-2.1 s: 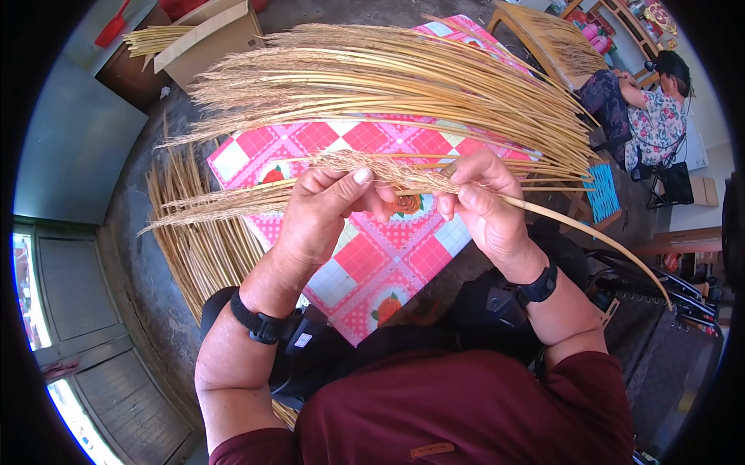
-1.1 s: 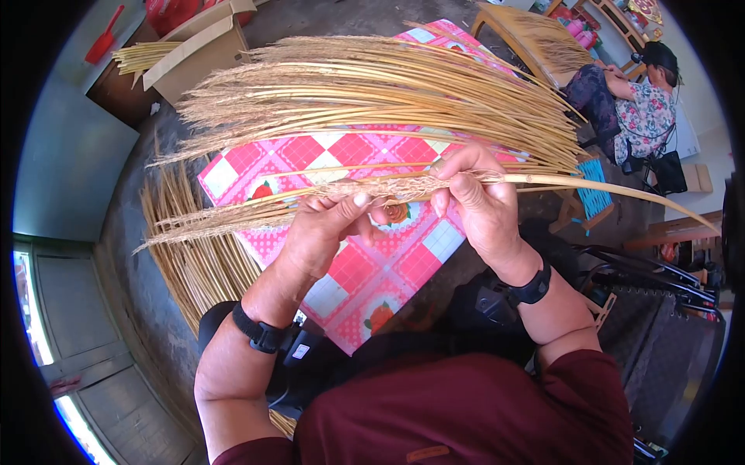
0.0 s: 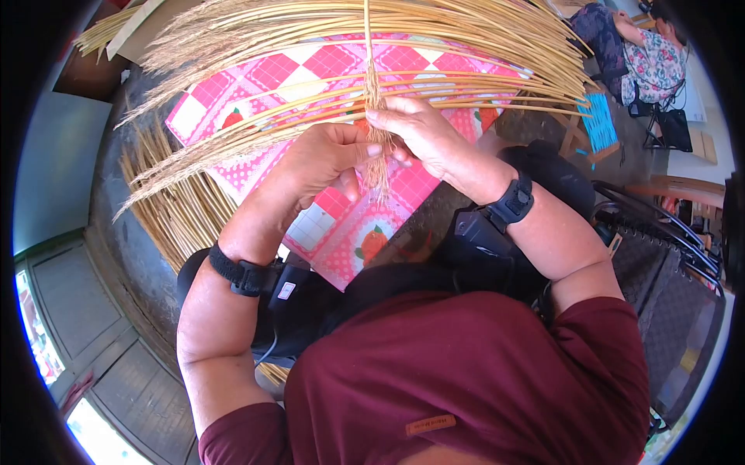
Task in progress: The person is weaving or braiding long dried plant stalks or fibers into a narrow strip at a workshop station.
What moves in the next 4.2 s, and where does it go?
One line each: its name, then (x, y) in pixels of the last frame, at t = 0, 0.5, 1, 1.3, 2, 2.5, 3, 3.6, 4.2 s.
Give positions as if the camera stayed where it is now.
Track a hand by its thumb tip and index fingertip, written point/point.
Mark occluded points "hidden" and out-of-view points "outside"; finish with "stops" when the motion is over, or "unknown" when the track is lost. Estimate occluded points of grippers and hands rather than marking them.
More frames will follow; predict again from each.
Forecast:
dried reed stalk with feathery plume: (370, 67) (382, 70) (395, 57) (396, 55) (412, 49) (420, 41) (423, 36) (422, 35) (409, 45)
left hand: (380, 147)/(378, 158) (376, 135)/(377, 157) (392, 177)/(391, 182) (391, 175)/(388, 181) (374, 156)/(373, 164) (354, 137)/(355, 144) (377, 143)/(384, 135) (402, 166)/(400, 160) (383, 150)/(384, 162)
right hand: (369, 110)/(366, 125) (379, 123)/(373, 131) (393, 118)/(387, 125) (397, 114)/(388, 121) (407, 99)/(399, 110) (404, 103)/(396, 103) (416, 87)/(406, 93) (408, 91)/(398, 99) (394, 114)/(388, 115)

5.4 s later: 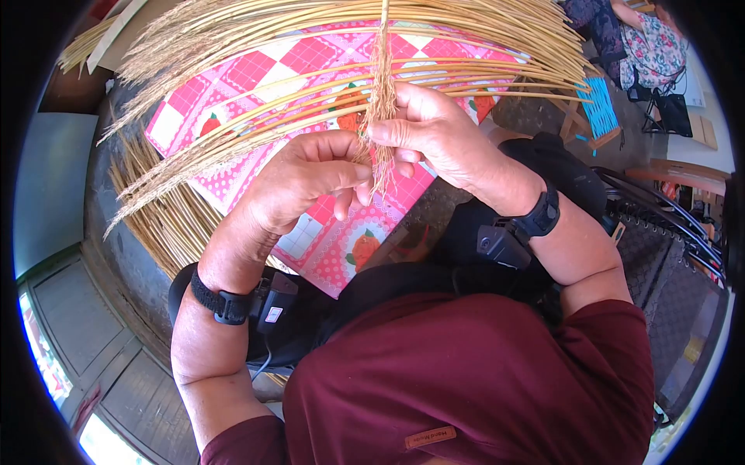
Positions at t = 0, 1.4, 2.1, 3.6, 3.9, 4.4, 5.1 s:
dried reed stalk with feathery plume: (384, 40) (387, 48) (392, 48) (395, 45) (396, 48) (410, 61) (414, 57)
left hand: (369, 174)/(362, 186) (373, 164)/(371, 178) (379, 176)/(381, 168) (373, 166)/(374, 164) (373, 169)/(374, 168) (381, 174)/(372, 178) (371, 166)/(367, 171)
right hand: (372, 123)/(366, 124) (378, 130)/(371, 127) (381, 125)/(370, 127) (379, 126)/(374, 124) (380, 124)/(373, 121) (397, 116)/(380, 114) (398, 107)/(384, 105)

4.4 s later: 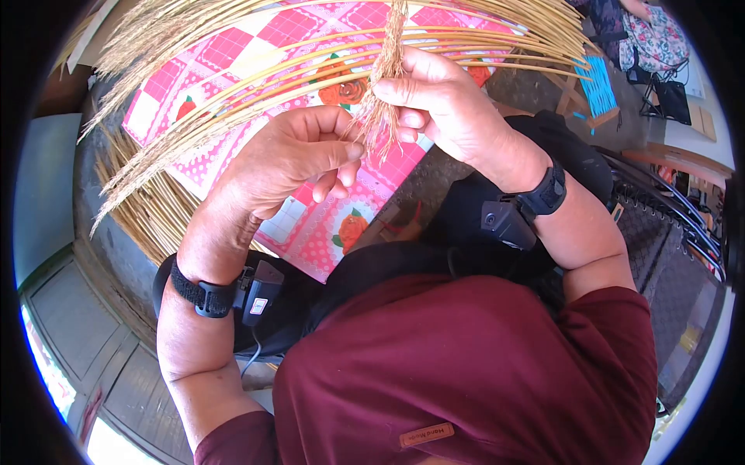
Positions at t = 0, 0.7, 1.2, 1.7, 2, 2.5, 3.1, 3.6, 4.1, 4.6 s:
dried reed stalk with feathery plume: (395, 21) (399, 16) (400, 6) outside outside outside outside outside outside outside
left hand: (363, 148)/(354, 153) (352, 139)/(348, 145) (365, 160)/(363, 144) (349, 124)/(350, 131) (343, 123)/(345, 130) (325, 111)/(327, 112) (319, 121)/(327, 104) (316, 123)/(329, 107) (319, 116)/(326, 115) (310, 112)/(313, 118)
right hand: (380, 81)/(362, 81) (381, 71)/(366, 71) (377, 60)/(367, 59) (372, 54)/(364, 46) (377, 41)/(366, 27) (368, 56)/(362, 35) (385, 28)/(377, 17) (366, 38)/(363, 23) (364, 47)/(362, 31) (358, 68)/(356, 46)

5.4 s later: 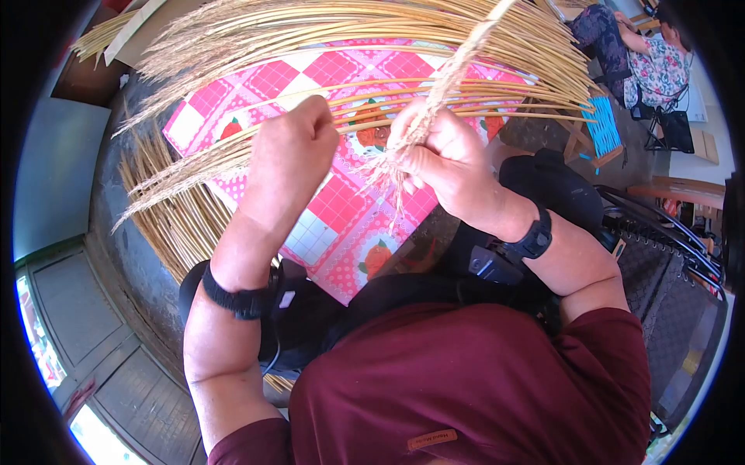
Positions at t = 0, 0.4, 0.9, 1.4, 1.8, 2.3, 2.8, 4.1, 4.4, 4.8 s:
dried reed stalk with feathery plume: (480, 33) (519, 16) (484, 3) (489, 2) (481, 14) (485, 25) (423, 62) (386, 84) (377, 57) (397, 62)
left hand: (324, 126)/(325, 135) (335, 118)/(341, 125) (333, 118)/(355, 141) (353, 140)/(370, 151) (357, 140)/(360, 154) (361, 169)/(355, 171) (361, 158)/(368, 88) (272, 153)/(332, 128) (219, 93)/(256, 79) (226, 83)/(261, 92)
right hand: (394, 149)/(395, 137) (432, 103)/(432, 94) (410, 105)/(407, 92) (410, 97)/(408, 84) (403, 102)/(400, 90) (398, 116)/(392, 107) (372, 180)/(361, 186) (466, 52)/(435, 22) (449, 68)/(441, 46) (464, 76)/(460, 55)

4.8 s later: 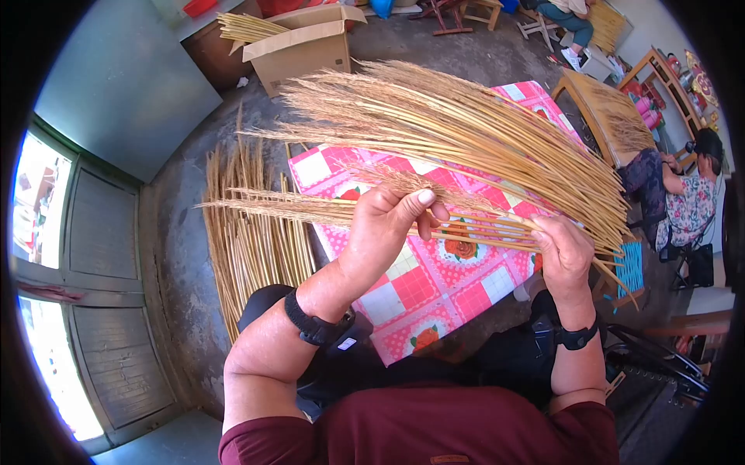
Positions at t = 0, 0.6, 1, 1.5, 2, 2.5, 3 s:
dried reed stalk with feathery plume: (512, 217) (526, 211) (532, 211) (531, 210) (529, 210) (530, 217) (523, 222)
left hand: (430, 189)/(441, 203) (406, 166)/(399, 154) (394, 160)/(393, 156) (389, 162)/(399, 162) (389, 159)/(398, 164) (388, 160)/(392, 165) (380, 161)/(380, 156)
right hand: (538, 230)/(540, 219) (555, 231)/(557, 221) (559, 229)/(563, 221) unknown

